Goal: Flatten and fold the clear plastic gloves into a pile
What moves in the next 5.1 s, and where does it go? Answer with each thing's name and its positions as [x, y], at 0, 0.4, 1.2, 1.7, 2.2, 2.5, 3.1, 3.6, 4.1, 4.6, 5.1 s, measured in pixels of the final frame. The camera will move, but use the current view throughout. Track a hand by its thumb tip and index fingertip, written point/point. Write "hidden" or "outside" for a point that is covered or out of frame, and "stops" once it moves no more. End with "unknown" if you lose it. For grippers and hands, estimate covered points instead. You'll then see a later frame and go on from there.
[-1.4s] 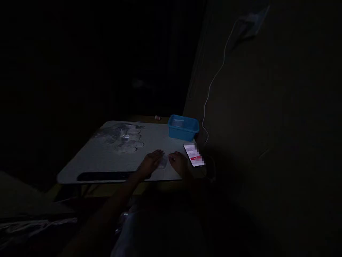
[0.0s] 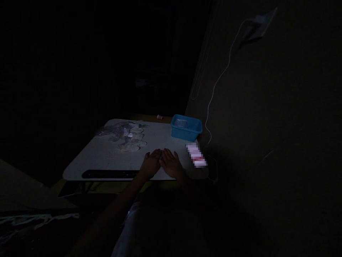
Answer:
folded clear plastic glove: [161, 159] [161, 159] [165, 156] [164, 156] [164, 152] [161, 148] [164, 156] [162, 153] [161, 153] [161, 154] [164, 154]
left hand: [159, 161]/[162, 152] [160, 161]/[163, 152] [161, 159]/[163, 151] [161, 159]/[163, 151] [160, 154]/[159, 147] [150, 149]/[152, 145] [163, 159]/[165, 150] [162, 162]/[165, 152] [162, 160]/[164, 152] stops
right hand: [160, 161]/[161, 152] [160, 161]/[161, 152] [166, 150]/[165, 150] [164, 152]/[166, 152] [166, 145]/[166, 146] [169, 150]/[165, 148] [164, 157]/[163, 149] [158, 157]/[161, 150] [161, 155]/[161, 149] [161, 156]/[161, 149] [172, 160]/[169, 150]

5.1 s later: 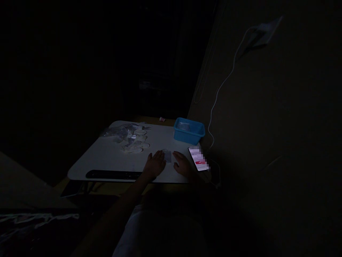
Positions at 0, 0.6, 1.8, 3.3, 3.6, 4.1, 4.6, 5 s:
left hand: [164, 161]/[165, 154] [154, 153]/[155, 144] [164, 165]/[168, 156] stops
right hand: [175, 163]/[172, 153] [169, 159]/[165, 159] [163, 163]/[167, 155] stops

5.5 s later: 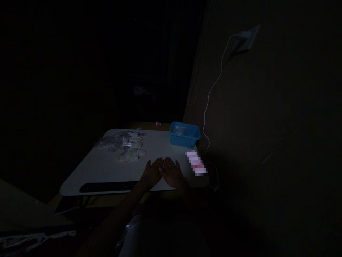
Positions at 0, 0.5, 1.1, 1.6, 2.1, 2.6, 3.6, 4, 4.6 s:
left hand: [161, 171]/[165, 162] [161, 170]/[165, 162] [162, 169]/[164, 160] [162, 168]/[162, 159] [158, 160]/[159, 161] [158, 161]/[157, 163] [154, 161]/[157, 158] [161, 172]/[164, 162] [163, 170]/[164, 162]
right hand: [161, 169]/[162, 161] [161, 169]/[162, 160] [165, 164]/[165, 156] [168, 157]/[165, 157] [163, 161]/[161, 160] [163, 161]/[164, 165] [174, 169]/[169, 162] [159, 170]/[162, 161] [170, 166]/[173, 160]

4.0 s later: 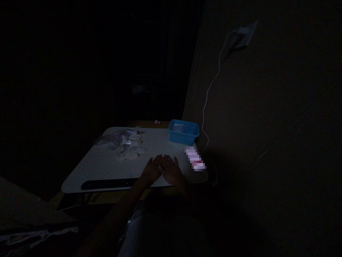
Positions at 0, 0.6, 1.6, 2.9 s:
left hand: [161, 169]/[164, 160] [163, 167]/[164, 159] [163, 166]/[165, 159] [155, 160]/[155, 161]
right hand: [159, 167]/[161, 158] [169, 163]/[172, 157] [169, 157]/[170, 158] [166, 162]/[166, 163]

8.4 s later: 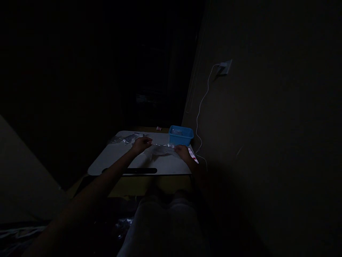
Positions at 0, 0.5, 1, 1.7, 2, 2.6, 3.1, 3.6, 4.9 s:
clear plastic glove: [161, 150] [164, 149] [166, 155] [164, 154] stops
left hand: [153, 144]/[153, 141] [148, 151]/[153, 148] [163, 165]/[164, 164] [158, 165]/[156, 157] [158, 164]/[156, 157] [160, 168]/[157, 159] stops
right hand: [175, 149]/[173, 150] [182, 148]/[178, 143] [176, 164]/[175, 156] [174, 166]/[173, 158] [174, 165]/[173, 158] [176, 165]/[176, 159] [170, 168]/[171, 160] [166, 167]/[171, 158] [169, 166]/[168, 160]

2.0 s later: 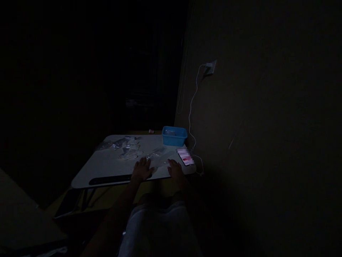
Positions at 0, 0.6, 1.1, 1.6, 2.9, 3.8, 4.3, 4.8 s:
left hand: [152, 168]/[149, 160] [154, 171]/[151, 162] [152, 170]/[151, 162] [154, 170]/[151, 162] [153, 169]/[151, 163] [152, 169]/[151, 162] [146, 165]/[146, 162] [150, 168]/[149, 161]
right hand: [169, 167]/[168, 160] [171, 167]/[171, 160] [165, 170]/[165, 162] [161, 170]/[166, 160] [163, 169]/[163, 162] [159, 167]/[162, 159] [164, 168]/[166, 160] [156, 169]/[157, 162]

